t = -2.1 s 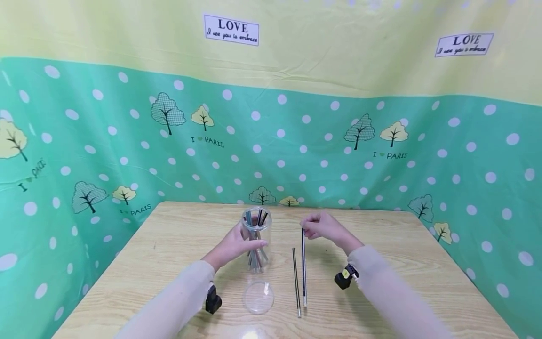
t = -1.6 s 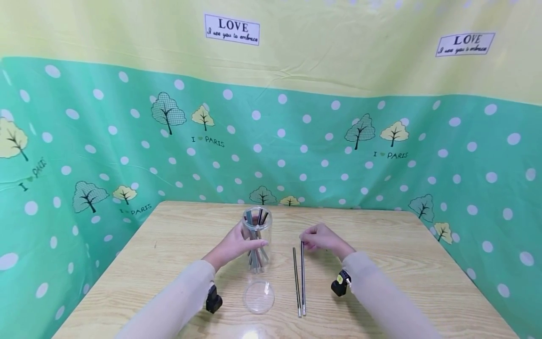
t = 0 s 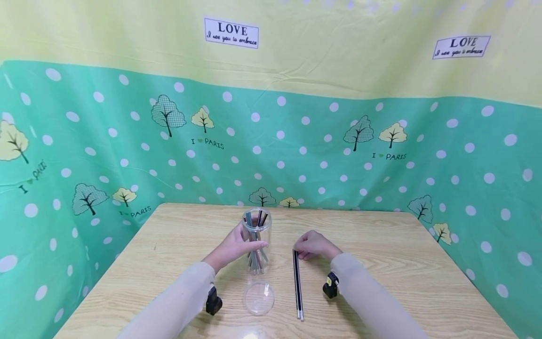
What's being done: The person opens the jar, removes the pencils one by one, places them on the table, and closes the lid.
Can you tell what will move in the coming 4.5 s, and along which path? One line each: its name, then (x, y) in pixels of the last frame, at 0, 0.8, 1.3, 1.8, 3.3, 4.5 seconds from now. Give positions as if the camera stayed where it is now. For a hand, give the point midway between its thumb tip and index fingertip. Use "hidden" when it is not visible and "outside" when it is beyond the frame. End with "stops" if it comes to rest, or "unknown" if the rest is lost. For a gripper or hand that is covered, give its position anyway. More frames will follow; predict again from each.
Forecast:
right hand: (293, 251) (291, 228) (287, 215) (269, 215) (251, 230) (260, 207)

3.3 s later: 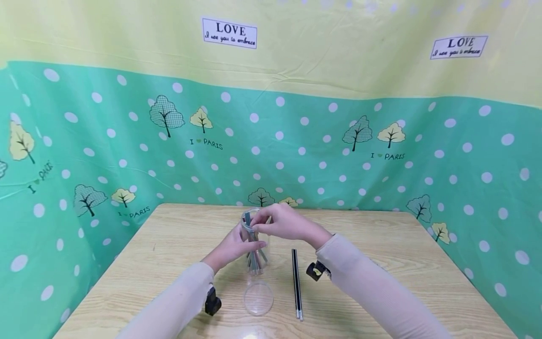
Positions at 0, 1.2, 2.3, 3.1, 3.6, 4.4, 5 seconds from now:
yellow pencil: hidden (259, 233) (272, 211) (290, 199) (298, 211) (304, 242) (304, 270)
right hand: (249, 230) (258, 207) (281, 178) (298, 165) (301, 171) (301, 202) (298, 231)

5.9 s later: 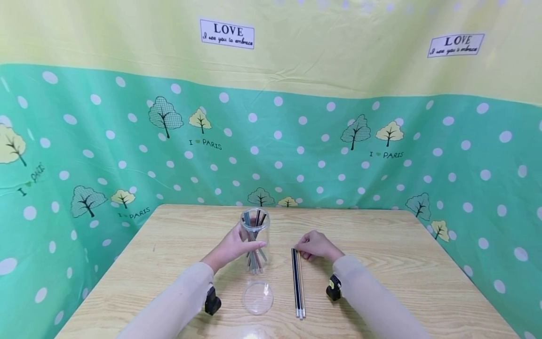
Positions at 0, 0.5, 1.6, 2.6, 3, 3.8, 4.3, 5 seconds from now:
right hand: (294, 251) (294, 251) (292, 237) (271, 214) (262, 214) unknown

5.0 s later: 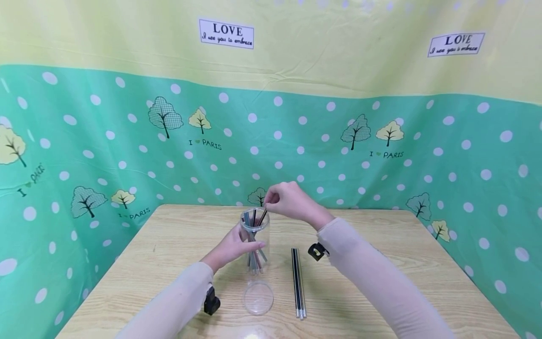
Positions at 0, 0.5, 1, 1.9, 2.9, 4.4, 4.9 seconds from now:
black and yellow striped pencil: (257, 233) (260, 220) (269, 204) (288, 184) (306, 218) (305, 281) (304, 283)
right hand: (263, 207) (269, 190) (277, 174) (302, 152) (307, 179) (299, 248) (298, 251)

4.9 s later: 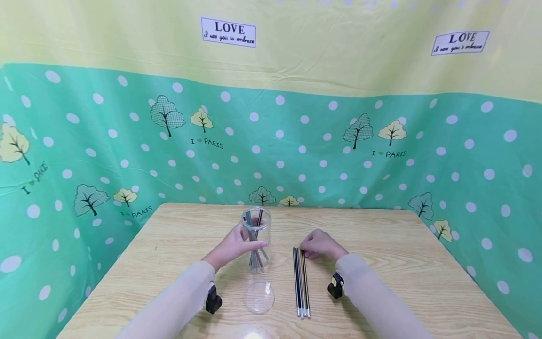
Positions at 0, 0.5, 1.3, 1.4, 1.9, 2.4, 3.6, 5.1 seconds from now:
dark blue striped pencil: (257, 238) (257, 238) (257, 238) (257, 238) (257, 238) (257, 238) (257, 238) (261, 225)
right hand: (299, 250) (300, 250) (293, 227) (291, 224) (279, 213) (261, 211) (257, 210) (265, 191)

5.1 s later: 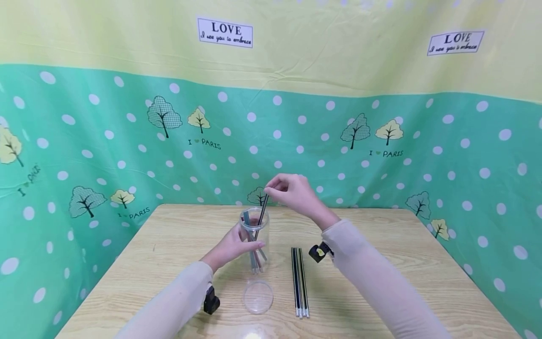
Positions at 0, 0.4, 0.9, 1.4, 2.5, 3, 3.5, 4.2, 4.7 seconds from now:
dark blue striped pencil: (259, 225) (263, 215) (272, 203) (284, 190) (306, 215) (310, 245) (309, 272) (307, 283) (307, 283)
right hand: (262, 192) (269, 182) (281, 170) (298, 157) (310, 174) (306, 206) (302, 234) (299, 251) (299, 249)

